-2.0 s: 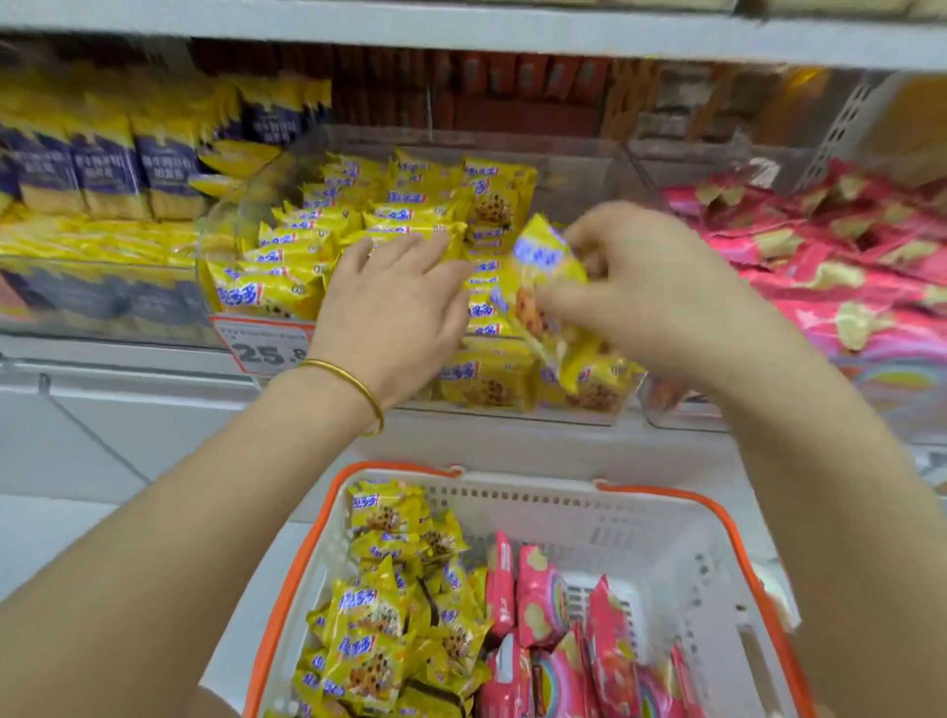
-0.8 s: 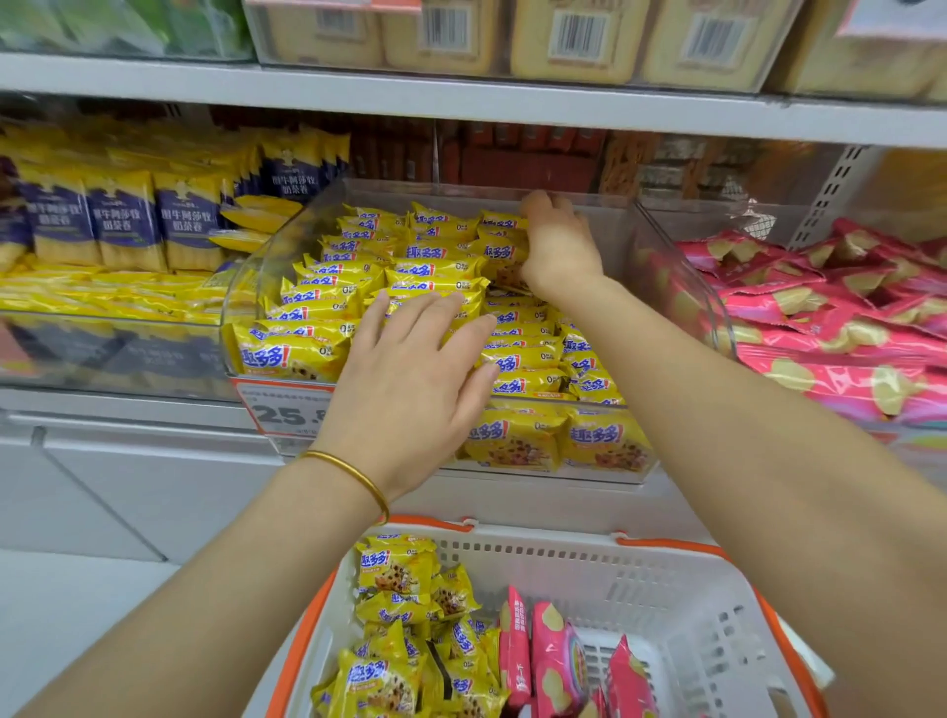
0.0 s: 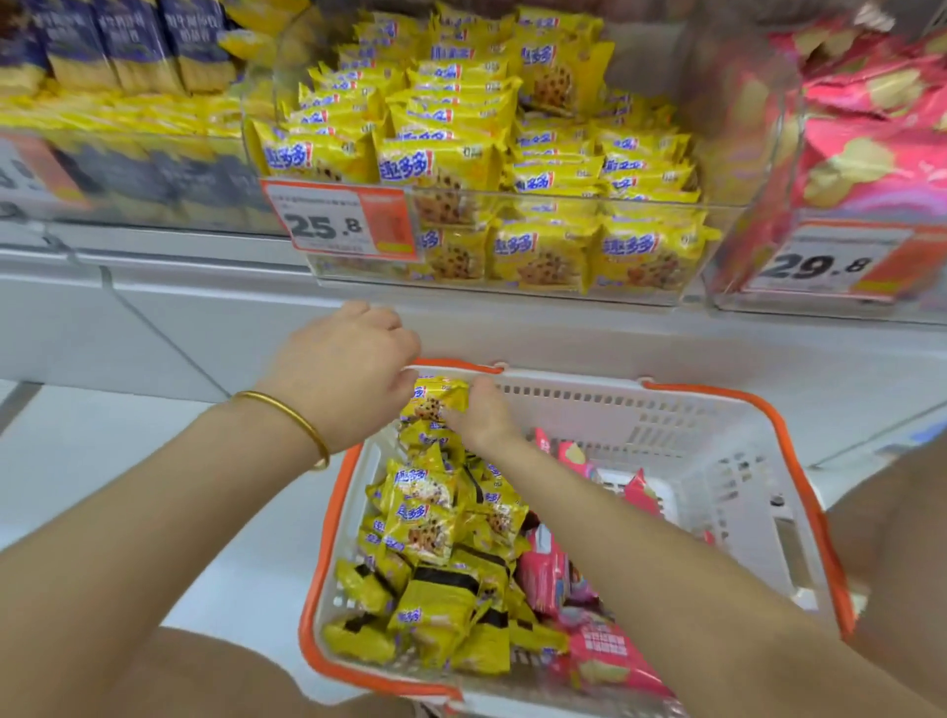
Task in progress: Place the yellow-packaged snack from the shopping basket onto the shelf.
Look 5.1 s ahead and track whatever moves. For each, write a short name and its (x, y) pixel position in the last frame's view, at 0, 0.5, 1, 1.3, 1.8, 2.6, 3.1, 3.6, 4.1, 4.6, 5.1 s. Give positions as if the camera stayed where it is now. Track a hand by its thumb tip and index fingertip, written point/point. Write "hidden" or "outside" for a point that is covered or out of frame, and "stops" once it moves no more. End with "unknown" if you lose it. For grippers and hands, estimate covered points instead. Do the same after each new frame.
yellow cookie packet: (436, 403) (468, 395) (599, 179) (568, 72) (547, 82) (562, 82) (562, 82) (562, 82) hidden hidden hidden
yellow cookie packet: hidden hidden (438, 391) (438, 391) (438, 391) (438, 396) (438, 399) (469, 393) (604, 60) (558, 92) (550, 92)
left hand: (423, 352)/(414, 344) (446, 360)/(442, 327) (593, 167)/(573, 111) (535, 150)/(510, 124) (512, 163)/(488, 151) (463, 385)/(447, 388) (426, 397)/(419, 369) (453, 382)/(440, 338) (538, 79)/outside (508, 162)/(496, 136) (513, 155)/(499, 127)
right hand: (443, 409)/(470, 391) (482, 397)/(496, 396) (578, 192)/(589, 134) (566, 73)/(591, 17) (550, 81)/(551, 31) (517, 292)/(502, 278) (456, 406)/(465, 387) (484, 391)/(507, 389) (589, 58)/(627, 1) (559, 90)/(574, 39) (566, 92)/(568, 45)

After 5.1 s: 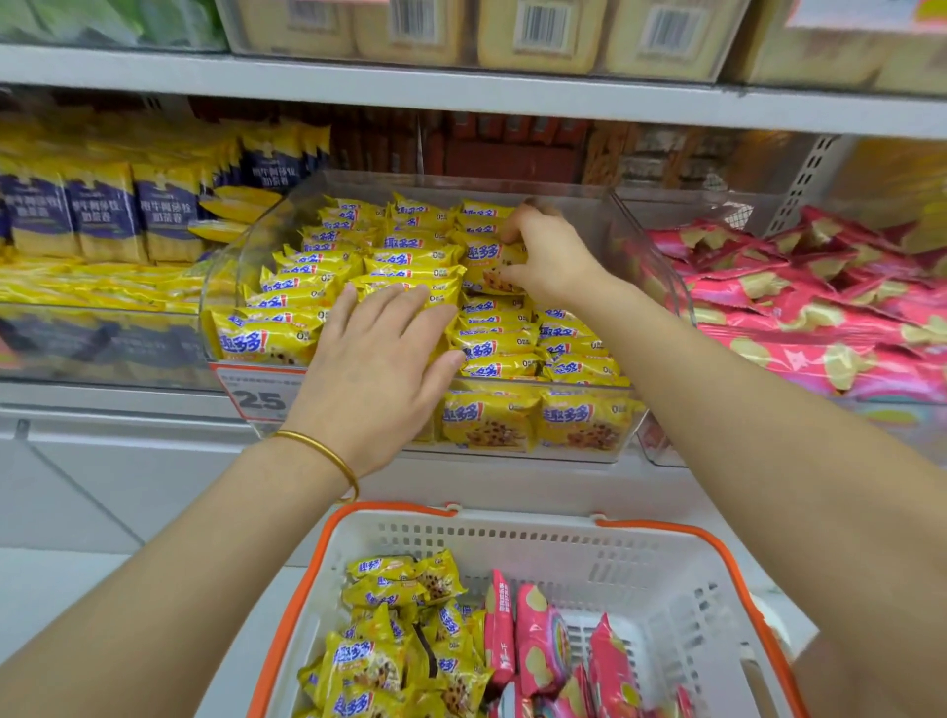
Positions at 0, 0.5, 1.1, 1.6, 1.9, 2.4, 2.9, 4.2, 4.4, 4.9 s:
yellow cookie packet: (363, 663) (363, 663) (377, 657) (496, 456) (505, 276) (488, 286) (499, 306) (499, 306) (499, 306) hidden
yellow cookie packet: hidden hidden hidden hidden hidden hidden hidden (523, 381) (537, 276) (491, 290)
left hand: (459, 347)/(448, 309) (452, 484)/(438, 466) (387, 528)/(393, 502) (502, 409)/(494, 353) (461, 344)/(443, 300) (461, 351)/(447, 315) (428, 510)/(406, 495) (476, 369)/(474, 338) (459, 351)/(448, 310) (469, 373)/(455, 325)
right hand: (506, 270)/(506, 235) (505, 420)/(475, 398) (387, 651)/(401, 622) (486, 466)/(496, 417) (508, 284)/(524, 239) (494, 288)/(501, 247) (478, 473)/(453, 460) (517, 394)/(522, 340) (533, 279)/(539, 225) (481, 296)/(473, 249)

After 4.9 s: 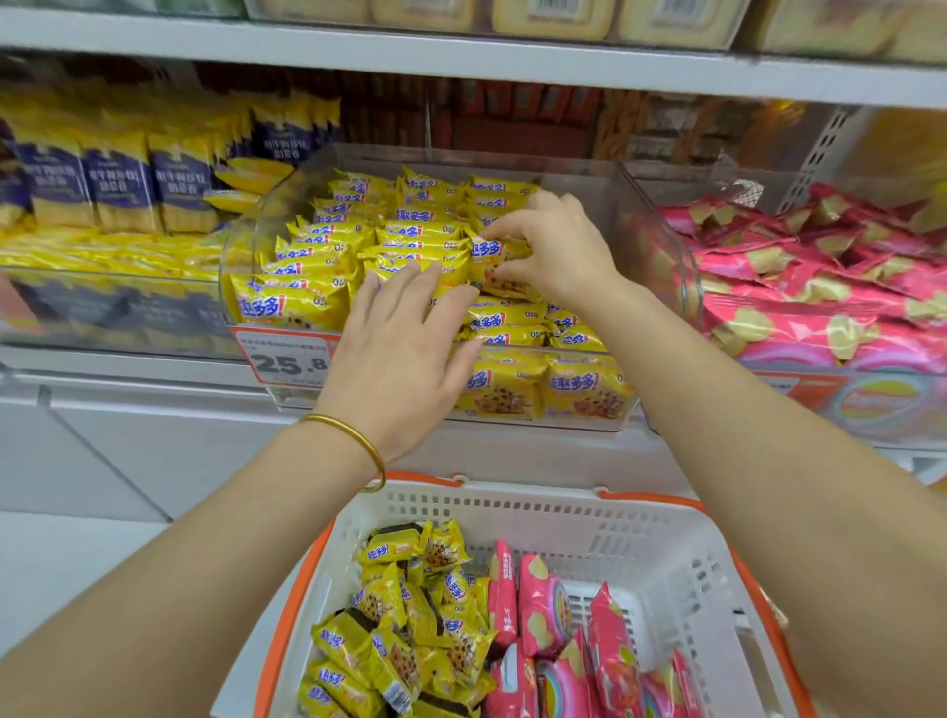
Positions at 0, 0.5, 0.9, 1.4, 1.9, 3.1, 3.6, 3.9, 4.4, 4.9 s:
yellow cookie packet: (391, 545) (391, 545) (388, 545) (445, 539) (556, 298) (509, 278) (509, 278) (509, 278) (509, 278) hidden
yellow cookie packet: (442, 546) (442, 546) (442, 546) (442, 546) (442, 546) (442, 546) (433, 558) (457, 543) (551, 379) (498, 280)
left hand: (480, 338)/(465, 295) (430, 442)/(417, 444) (393, 468)/(392, 453) (425, 494)/(419, 451) (494, 306)/(469, 250) (416, 484)/(412, 458) (397, 485)/(395, 456) (415, 489)/(417, 459) (518, 370)/(501, 311) (444, 354)/(446, 329)
right hand: (490, 268)/(482, 222) (475, 461)/(459, 451) (438, 553)/(414, 530) (466, 541)/(463, 545) (541, 307)/(565, 260) (476, 519)/(454, 504) (458, 565)/(451, 539) (466, 543)/(481, 547) (543, 382)/(561, 338) (495, 283)/(490, 237)

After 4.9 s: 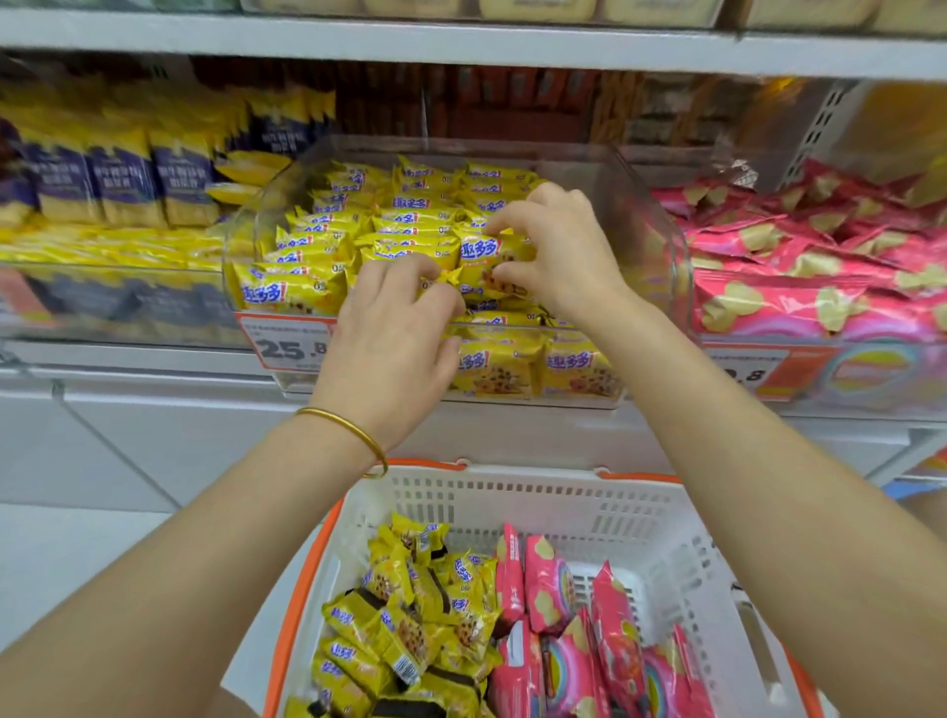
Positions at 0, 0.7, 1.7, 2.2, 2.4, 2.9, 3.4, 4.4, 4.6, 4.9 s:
yellow cookie packet: (493, 264) (506, 286) (506, 286) hidden hidden hidden hidden hidden hidden hidden
yellow cookie packet: hidden hidden (486, 478) (503, 274) (494, 288) (503, 294) (509, 293) hidden hidden hidden
yellow cookie packet: hidden hidden hidden hidden hidden hidden (391, 572) (546, 258) (501, 295) (501, 307)
left hand: (441, 335)/(443, 312) (419, 447)/(415, 429) (491, 463)/(480, 430) (462, 309)/(460, 268) (448, 311)/(457, 268) (437, 361)/(447, 342) (375, 477)/(383, 455) (477, 278)/(469, 203) (459, 313)/(466, 240) (437, 325)/(472, 277)
right hand: (490, 267)/(484, 222) (466, 446)/(444, 433) (487, 487)/(477, 458) (510, 276)/(515, 227) (500, 292)/(508, 250) (518, 301)/(519, 268) (391, 579)/(386, 571) (552, 273)/(554, 217) (510, 301)/(506, 260) (525, 298)/(513, 266)

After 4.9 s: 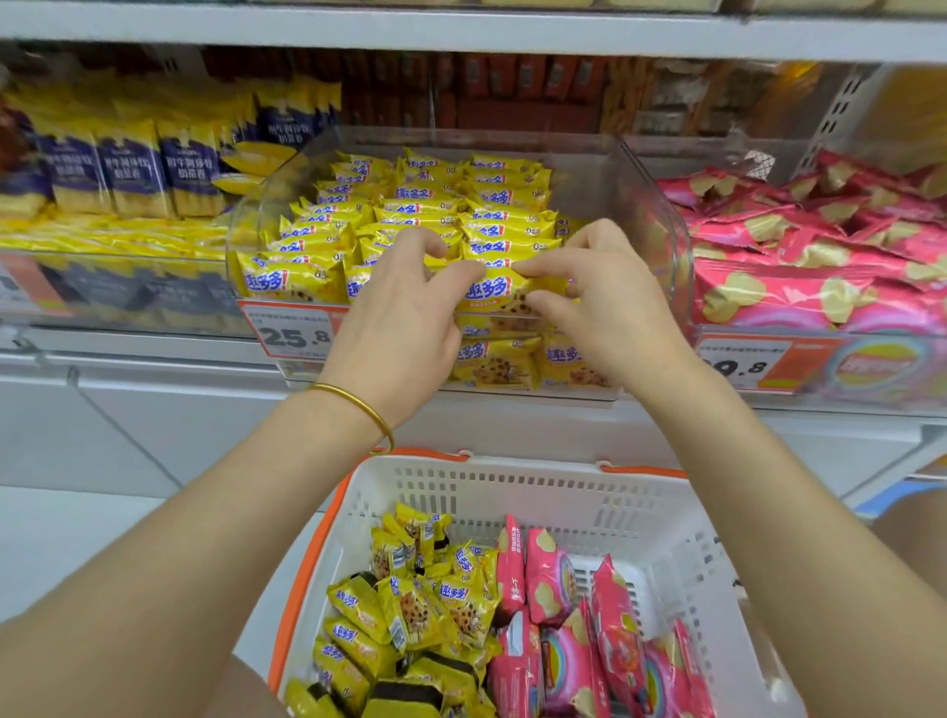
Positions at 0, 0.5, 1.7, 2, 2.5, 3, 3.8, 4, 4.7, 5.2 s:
yellow cookie packet: hidden hidden (480, 460) (546, 411) (574, 167) (559, 179) (582, 199) stops
yellow cookie packet: hidden hidden hidden hidden hidden hidden (481, 602) (481, 602) (492, 573) (587, 445)
left hand: (436, 314)/(471, 266) (424, 346)/(469, 272) (476, 464)/(468, 462) (561, 392)/(546, 385) (567, 250)/(555, 214) (550, 259)/(539, 242) (505, 399)/(501, 386) (466, 513)/(450, 509) (479, 505)/(480, 487) (552, 403)/(556, 376)
right hand: (524, 287)/(513, 256) (522, 281)/(511, 250) (447, 506)/(477, 398) (548, 424)/(544, 384) (602, 168)/(597, 149) (589, 151)/(581, 137) (558, 425)/(525, 419) (542, 542)/(518, 538) (500, 580)/(520, 568) (572, 448)/(561, 415)

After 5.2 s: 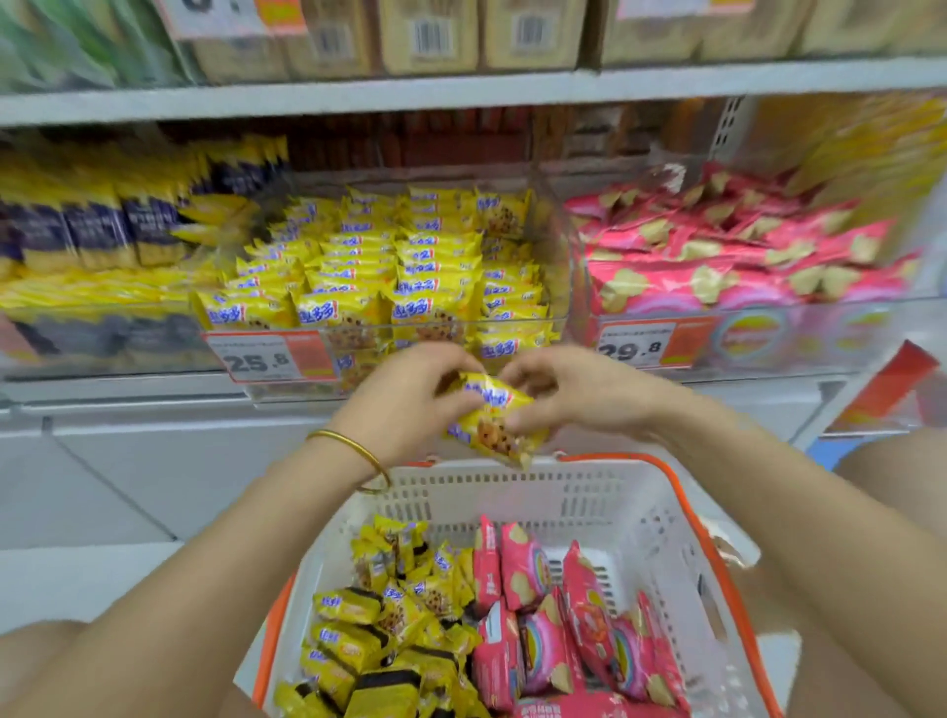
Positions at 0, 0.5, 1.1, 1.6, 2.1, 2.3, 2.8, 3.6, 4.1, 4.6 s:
yellow cookie packet: (496, 416) (479, 208) (491, 216) (499, 218) (499, 218) (499, 218) (499, 218) hidden hidden hidden
yellow cookie packet: hidden hidden hidden hidden (446, 579) (446, 570) (436, 546) (500, 198) (494, 222) (495, 223)
left hand: (482, 392)/(486, 370) (460, 284)/(451, 261) (454, 287)/(441, 281) (433, 343)/(433, 328) (385, 529)/(370, 541) (384, 525)/(365, 534) (417, 483)/(415, 458) (475, 284)/(458, 243) (459, 310)/(443, 292) (455, 303)/(446, 285)
right hand: (501, 428)/(492, 402) (510, 205)/(503, 202) (515, 196)/(495, 184) (481, 329)/(456, 333) (461, 591)/(448, 560) (452, 601)/(446, 584) (458, 532)/(470, 524) (501, 198)/(513, 171) (508, 208)/(489, 197) (511, 193)/(498, 193)

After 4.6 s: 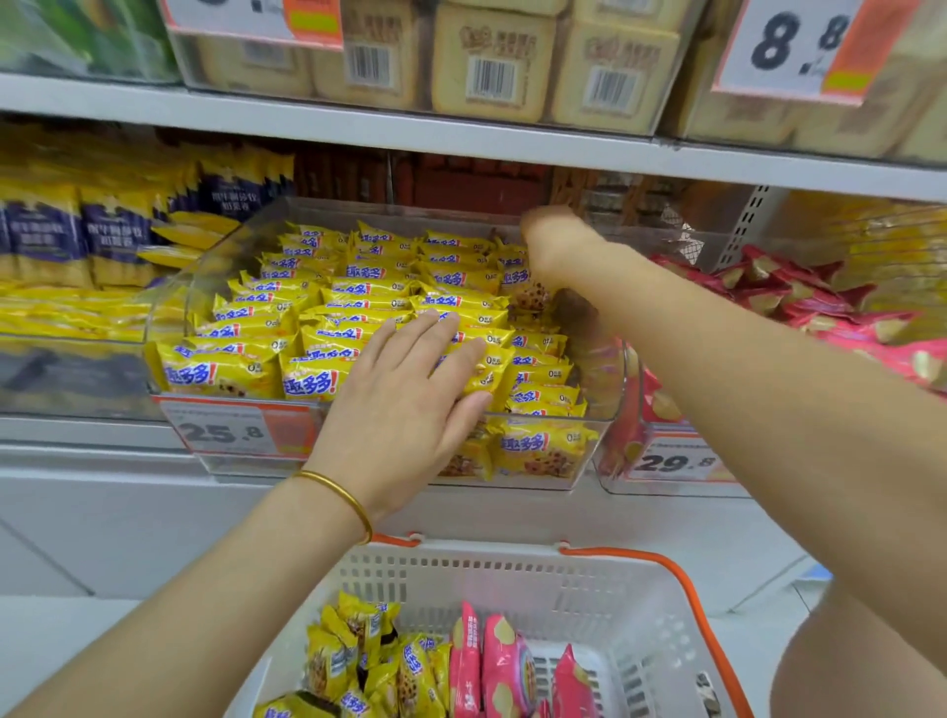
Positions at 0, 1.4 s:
yellow cookie packet: (522, 286) (524, 318)
left hand: (482, 391)/(467, 359) (371, 614)/(374, 576)
right hand: (546, 257)/(530, 252) (417, 705)/(425, 691)

